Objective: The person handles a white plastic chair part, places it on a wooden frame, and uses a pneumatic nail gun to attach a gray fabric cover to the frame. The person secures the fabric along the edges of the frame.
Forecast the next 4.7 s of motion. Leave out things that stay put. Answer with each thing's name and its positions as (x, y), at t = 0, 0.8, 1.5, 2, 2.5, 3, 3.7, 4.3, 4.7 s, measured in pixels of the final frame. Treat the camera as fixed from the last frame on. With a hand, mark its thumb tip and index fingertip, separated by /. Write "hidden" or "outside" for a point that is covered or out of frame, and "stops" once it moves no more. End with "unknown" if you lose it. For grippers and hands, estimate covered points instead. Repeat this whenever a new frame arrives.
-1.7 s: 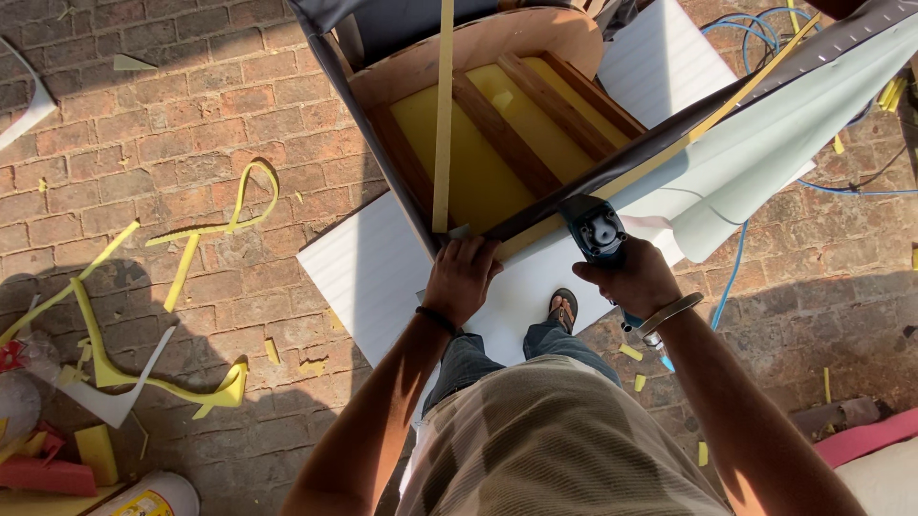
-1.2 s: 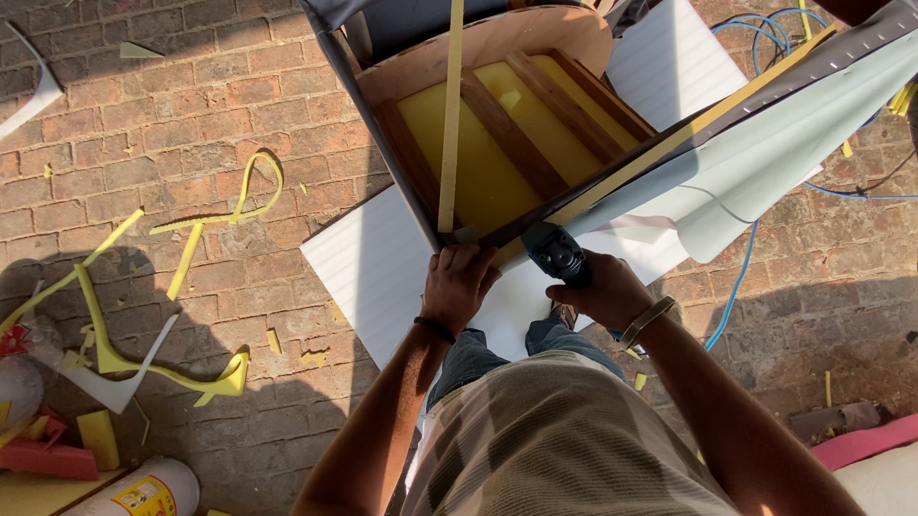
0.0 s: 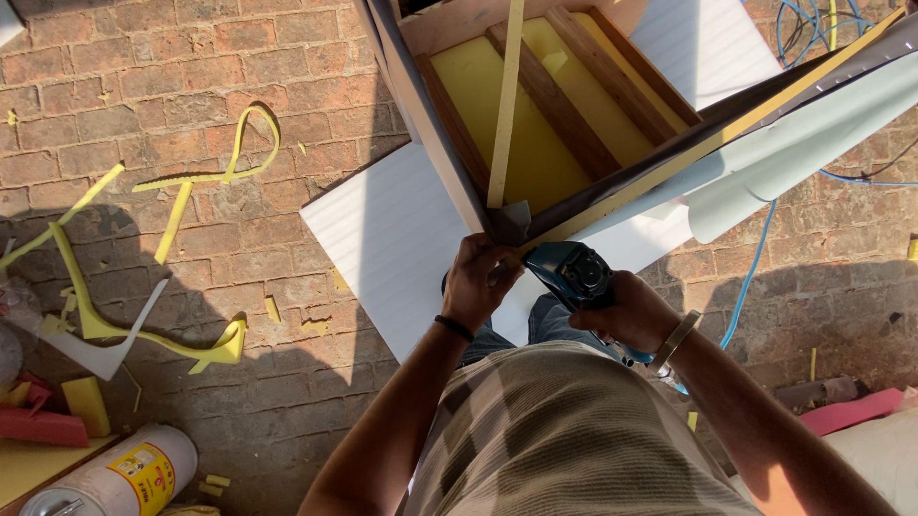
blue pneumatic staple gun: (579, 280) (604, 289) (725, 257) (748, 189) (717, 191) (692, 205) (641, 237) (598, 261) (581, 267)
long yellow tack strip: (703, 148) (693, 140) (743, 123) (733, 137) (718, 149) (724, 152) (709, 155) stops
left hand: (520, 271)/(511, 252) (521, 262)/(524, 232) (632, 194)/(631, 172) (663, 183)/(662, 174) (632, 202)/(633, 189) (596, 218)/(598, 205) (564, 244)/(563, 223) (509, 222)/(517, 183) (504, 218)/(514, 179)
right hand: (573, 323)/(582, 316) (588, 322)/(602, 325) (698, 287)/(711, 298) (722, 213)/(731, 221) (708, 217)/(716, 229) (674, 234)/(682, 245) (626, 265)/(637, 270) (585, 288)/(599, 294) (563, 300)/(578, 311)

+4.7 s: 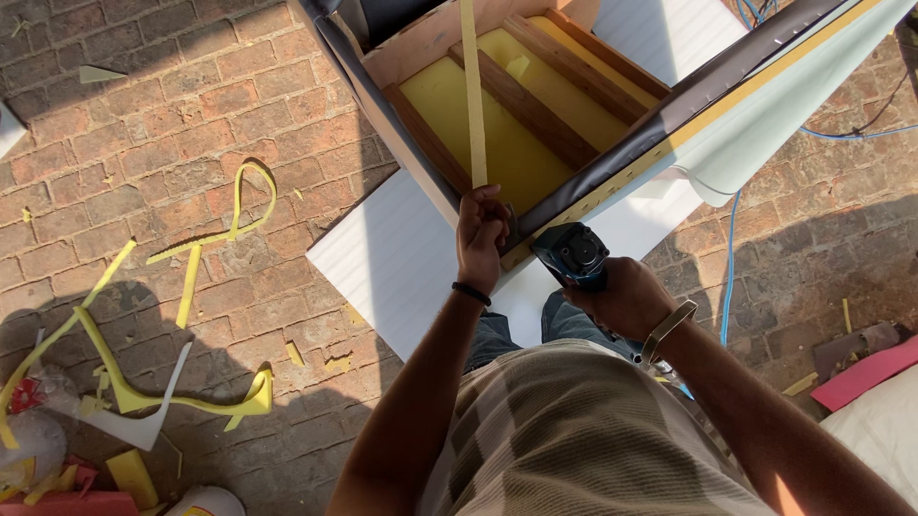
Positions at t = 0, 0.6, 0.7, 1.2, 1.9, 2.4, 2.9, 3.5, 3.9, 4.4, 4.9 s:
blue pneumatic staple gun: (577, 262) (553, 275) (555, 276) (669, 235) outside outside outside outside (900, 7) (876, 21) (841, 42)
long yellow tack strip: (674, 139) (674, 139) (674, 139) (674, 139) (674, 139) (698, 118) (692, 124) (686, 124) (676, 135) stops
left hand: (493, 228)/(496, 189) (477, 213)/(486, 182) (479, 212)/(487, 181) (538, 187)/(538, 178) (831, 30)/(836, 6) outside outside (824, 23)/(822, 24) (787, 53)/(786, 50) (748, 83)/(747, 74) (745, 85)/(743, 78)
right hand: (564, 298)/(581, 306) (551, 307)/(566, 303) (554, 306)/(568, 297) (647, 266)/(660, 281) (899, 106)/(907, 119) outside outside (911, 23)/outside (890, 39)/(902, 53) (863, 58)/(875, 72) (830, 81)/(842, 93)

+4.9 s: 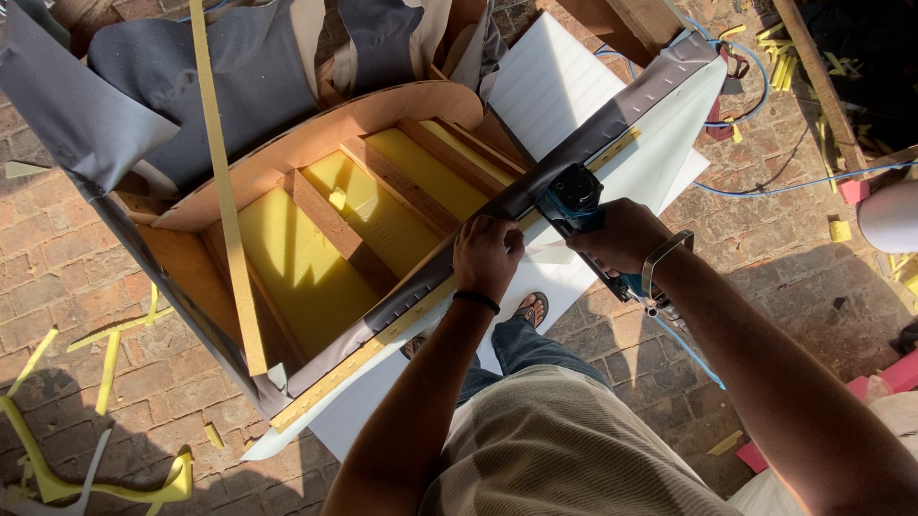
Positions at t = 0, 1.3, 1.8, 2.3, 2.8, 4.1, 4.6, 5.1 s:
blue pneumatic staple gun: (575, 208) (528, 264) (490, 292) (476, 302) (497, 297) (513, 267) (486, 307) (495, 312)
left hand: (512, 236)/(508, 229) (461, 288)/(456, 275) (405, 265)/(414, 258) (397, 263)/(407, 254) (406, 266)/(413, 257) (385, 265)/(389, 252) (371, 272)/(379, 268) (373, 271)/(380, 269)
right hand: (568, 244)/(586, 252) (520, 299)/(534, 293) (489, 323)/(504, 319) (473, 334)/(489, 324) (483, 333)/(498, 331) (501, 309)/(493, 279) (495, 342)/(508, 334) (496, 344)/(515, 342)

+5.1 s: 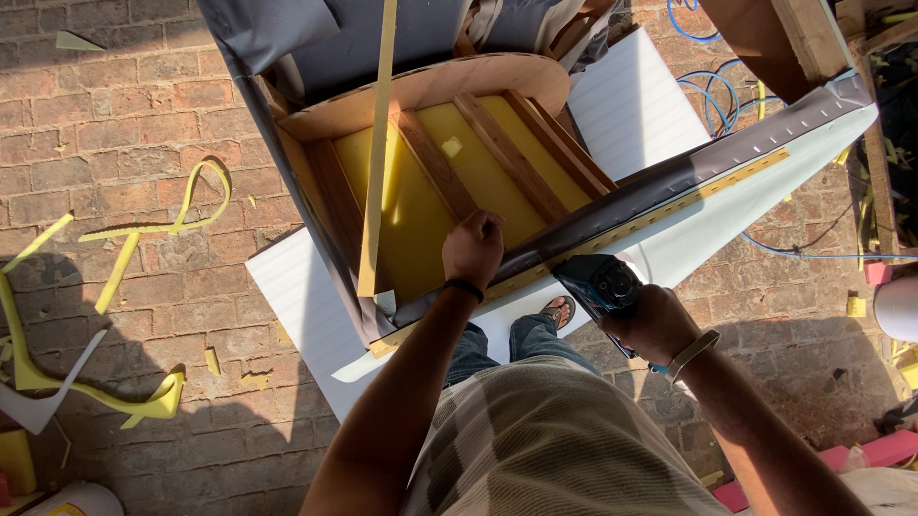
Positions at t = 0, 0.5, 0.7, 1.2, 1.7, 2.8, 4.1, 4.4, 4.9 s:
blue pneumatic staple gun: (605, 291) (579, 297) (620, 296) (628, 296) (619, 306) (618, 291) (650, 290) (660, 310) (658, 290)
left hand: (494, 222)/(499, 222) (493, 225)/(500, 221) (492, 225)/(501, 224) (531, 232)/(507, 252) (527, 231)/(507, 250) (527, 231)/(511, 249) (525, 231)/(510, 247) (567, 262)/(545, 234) (583, 264)/(556, 221)
right hand: (603, 321)/(618, 324) (578, 329)/(590, 326) (608, 328)/(622, 332) (605, 315)/(615, 301) (596, 327)/(606, 314) (617, 319)/(626, 311) (631, 322)/(638, 311) (645, 337)/(650, 333) (645, 320)/(649, 318)

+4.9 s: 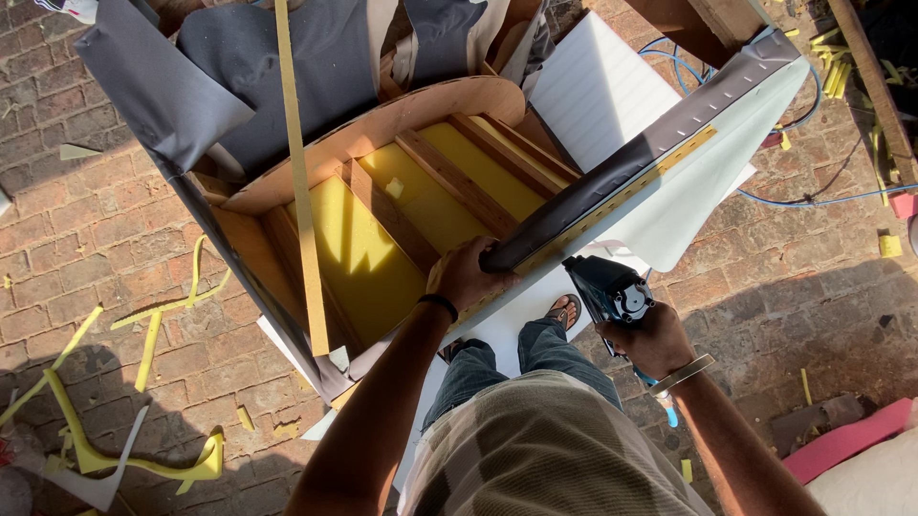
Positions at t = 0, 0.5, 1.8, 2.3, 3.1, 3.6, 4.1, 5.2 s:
blue pneumatic staple gun: (611, 294) (606, 269) (677, 229) (852, 109) outside outside (793, 9) (775, 36)
long yellow tack strip: (297, 151) (297, 151) (530, 23) outside outside outside (778, 58) (756, 91)
left hand: (523, 285)/(495, 246) (521, 230)/(513, 241) (530, 165)/(511, 153) (726, 134)/(723, 90) (761, 64)/(764, 28) (816, 66)/(807, 39) (785, 66)/(777, 54) (726, 130)/(712, 112)
right hand: (602, 327)/(609, 324) (605, 302)/(617, 301) (651, 259)/(656, 263) (798, 114)/(799, 111) (864, 6)/(870, 2) (833, 26)/(827, 1) (803, 44)/(785, 4) (806, 53)/(773, 7)

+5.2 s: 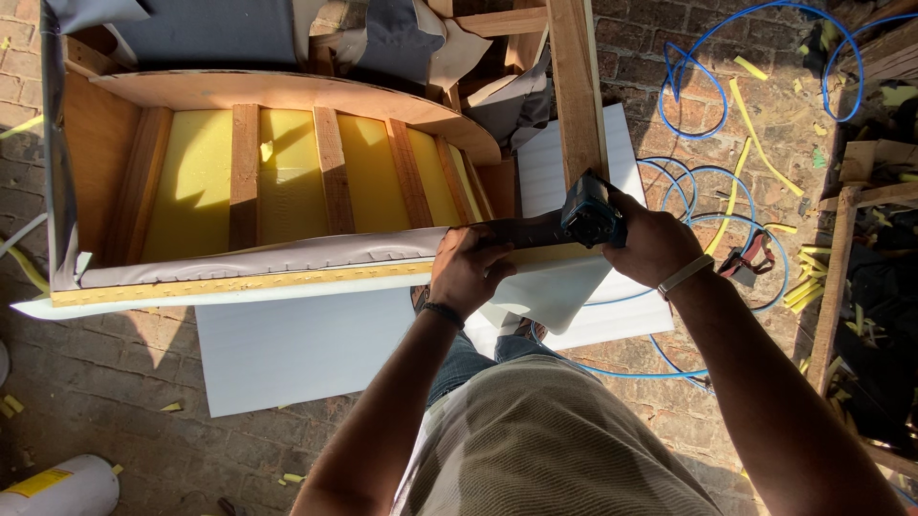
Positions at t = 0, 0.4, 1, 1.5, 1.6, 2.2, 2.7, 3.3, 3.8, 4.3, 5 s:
blue pneumatic staple gun: (594, 216) (643, 244) (564, 276) (550, 278) (551, 278) (594, 274) (670, 292) (650, 274) (627, 270) (600, 276) (574, 280)
long yellow tack strip: (552, 254) (553, 250) (544, 245) (479, 254) (476, 254) (476, 259) (598, 246) (608, 247) (586, 244) stops
left hand: (513, 271)/(509, 249) (513, 269)/(509, 250) (515, 267)/(507, 252) (461, 265)/(482, 221) (460, 265)/(480, 222) (464, 261)/(480, 227) (590, 254)/(588, 244) (583, 257)/(583, 248) (550, 224)/(568, 220) (491, 208)/(500, 208) (490, 210)/(500, 213)
right hand: (608, 247)/(606, 190) (627, 277)/(644, 262) (553, 308)/(567, 317) (542, 312)/(555, 320) (542, 309)/(552, 314) (575, 303)/(591, 320) (642, 318)/(659, 335) (635, 304)/(648, 314) (608, 302)/(622, 317) (590, 308)/(600, 312) (565, 309)/(576, 313)

